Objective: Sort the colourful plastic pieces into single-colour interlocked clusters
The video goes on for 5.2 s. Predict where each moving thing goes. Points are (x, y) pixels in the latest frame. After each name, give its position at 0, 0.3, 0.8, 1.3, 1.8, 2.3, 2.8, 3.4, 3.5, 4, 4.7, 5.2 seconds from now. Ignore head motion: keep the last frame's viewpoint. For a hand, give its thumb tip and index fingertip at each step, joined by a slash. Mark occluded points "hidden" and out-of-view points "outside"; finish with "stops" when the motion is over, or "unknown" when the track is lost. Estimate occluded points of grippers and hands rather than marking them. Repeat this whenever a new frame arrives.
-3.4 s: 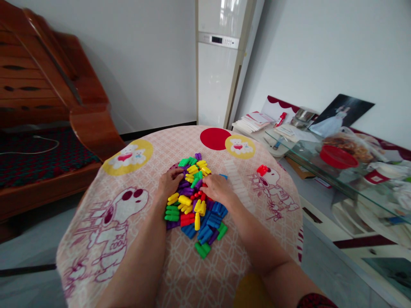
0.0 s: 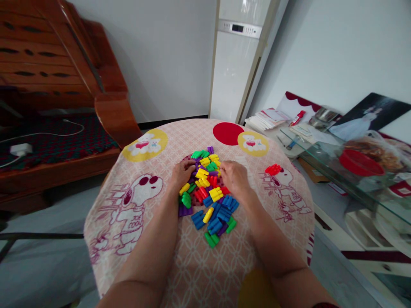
red plastic piece: (200, 196) (200, 196) (196, 200) (234, 172) (289, 176) (283, 174) hidden hidden hidden hidden hidden hidden
red plastic piece: hidden hidden hidden (205, 189) (205, 189) (205, 189) (205, 189) (212, 186) (227, 178) (270, 172) hidden hidden
red plastic piece: (234, 186) (234, 186) (234, 186) (234, 186) (234, 186) (234, 186) (234, 186) (234, 186) (234, 186) (234, 186) (235, 185) (287, 178)
right hand: (221, 170)/(219, 172) (224, 178)/(220, 177) (198, 200)/(203, 199) (227, 175)/(226, 172) (287, 175)/(287, 176) (286, 172)/(279, 174) (238, 170)/(236, 172) (215, 185)/(212, 185) (231, 177)/(227, 176) (275, 174)/(271, 173) (235, 188)/(233, 185) (286, 180)/(281, 177)

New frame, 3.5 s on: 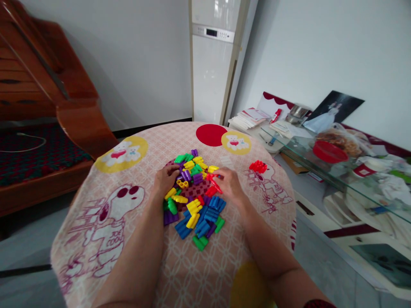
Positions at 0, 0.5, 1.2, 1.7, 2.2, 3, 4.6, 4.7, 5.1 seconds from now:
red plastic piece: (213, 180) (254, 168) hidden hidden hidden hidden hidden hidden hidden
red plastic piece: (220, 186) (220, 186) (221, 185) (269, 172) (266, 171) hidden hidden hidden hidden
red plastic piece: (211, 192) (211, 192) (211, 192) (211, 192) (211, 192) (211, 192) (211, 192) (209, 192) (233, 187)
right hand: (216, 177)/(212, 177) (258, 170)/(255, 170) (222, 188)/(219, 186) (268, 175)/(264, 172) (268, 174)/(264, 169) (210, 183)/(210, 181) (214, 187)/(212, 185) (212, 190)/(210, 188) (232, 185)/(231, 187)

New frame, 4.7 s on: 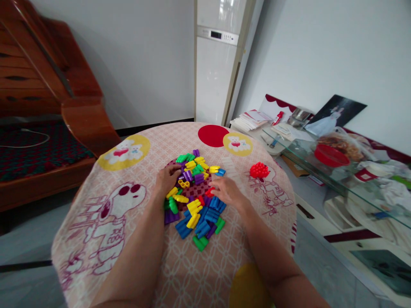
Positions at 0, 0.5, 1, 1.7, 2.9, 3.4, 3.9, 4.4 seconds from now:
red plastic piece: (210, 192) (234, 188) (262, 176) hidden hidden hidden hidden hidden
red plastic piece: (201, 200) (201, 200) (201, 200) (199, 204) (246, 170) (271, 175) hidden hidden
yellow plastic piece: (215, 169) (215, 169) (215, 169) (215, 169) (215, 169) (215, 169) (215, 169) (205, 171)
left hand: (180, 170)/(181, 167) (180, 170)/(181, 167) (180, 170)/(182, 167) (177, 171)/(182, 167) (171, 172)/(174, 167) stops
right hand: (213, 190)/(211, 188) (233, 186)/(232, 188) (264, 176)/(262, 177) (198, 212)/(193, 206) (248, 171)/(246, 167) (274, 176)/(271, 172) (273, 173)/(270, 169) (209, 173)/(205, 173)

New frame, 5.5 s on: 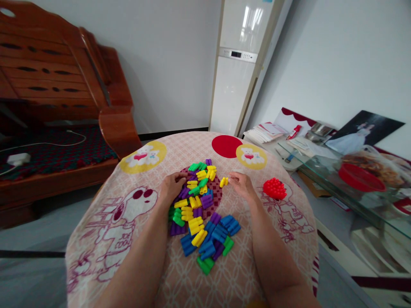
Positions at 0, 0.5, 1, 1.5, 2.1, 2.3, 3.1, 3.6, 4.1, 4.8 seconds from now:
yellow plastic piece: (224, 181) (240, 175) (238, 175) (238, 175) (238, 175) (238, 175) (238, 175) (238, 175) (238, 175) hidden
yellow plastic piece: (212, 175) (212, 175) (212, 175) (223, 177) (235, 175) (236, 176) (236, 179) hidden hidden hidden
yellow plastic piece: (202, 175) (202, 175) (202, 175) (202, 175) (202, 175) (202, 175) (200, 174) (224, 181) (229, 182) (232, 181)
right hand: (229, 180)/(227, 177) (241, 176)/(243, 176) (212, 185)/(206, 179) (223, 178)/(223, 179) (238, 176)/(237, 176) (238, 177)/(238, 176) (198, 176)/(198, 172) (222, 183)/(216, 177) (234, 183)/(234, 185) (230, 172)/(231, 175)

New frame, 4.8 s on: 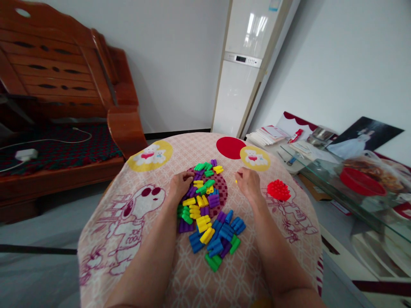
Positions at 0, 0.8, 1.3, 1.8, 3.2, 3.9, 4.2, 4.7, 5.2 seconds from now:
yellow plastic piece: (218, 169) (249, 172) (254, 180) (252, 180) hidden hidden hidden hidden hidden
yellow plastic piece: (198, 183) (198, 183) (198, 183) (198, 183) (198, 183) (204, 188) (223, 176) (255, 183) (254, 182)
left hand: (191, 178)/(194, 175) (191, 178)/(194, 175) (191, 178)/(194, 175) (191, 178)/(194, 175) (192, 178)/(195, 175) (204, 183)/(203, 176) (201, 181)/(201, 176) stops
right hand: (236, 173)/(237, 175) (249, 176)/(248, 167) (255, 183)/(252, 176) (254, 182)/(253, 177) (211, 190)/(206, 187) (206, 187)/(203, 186) (227, 177)/(226, 179) (254, 181)/(255, 184) (253, 185)/(251, 181)

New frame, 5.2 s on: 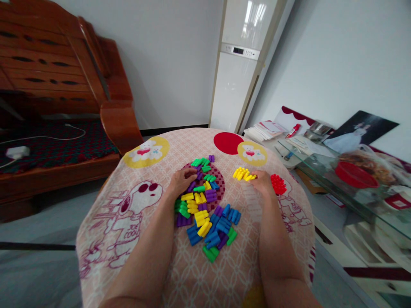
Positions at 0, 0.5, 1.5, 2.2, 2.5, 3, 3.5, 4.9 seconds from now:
yellow plastic piece: (200, 198) (200, 198) (201, 196) (248, 185) (246, 184) (246, 181) hidden hidden
yellow plastic piece: (202, 215) (202, 215) (202, 215) (202, 215) (202, 215) (202, 215) (202, 215) (238, 175)
right hand: (250, 180)/(248, 176) (249, 180)/(249, 166) (202, 199)/(199, 195) (253, 187)/(248, 184) (253, 187)/(252, 185) (245, 187)/(249, 189) unknown

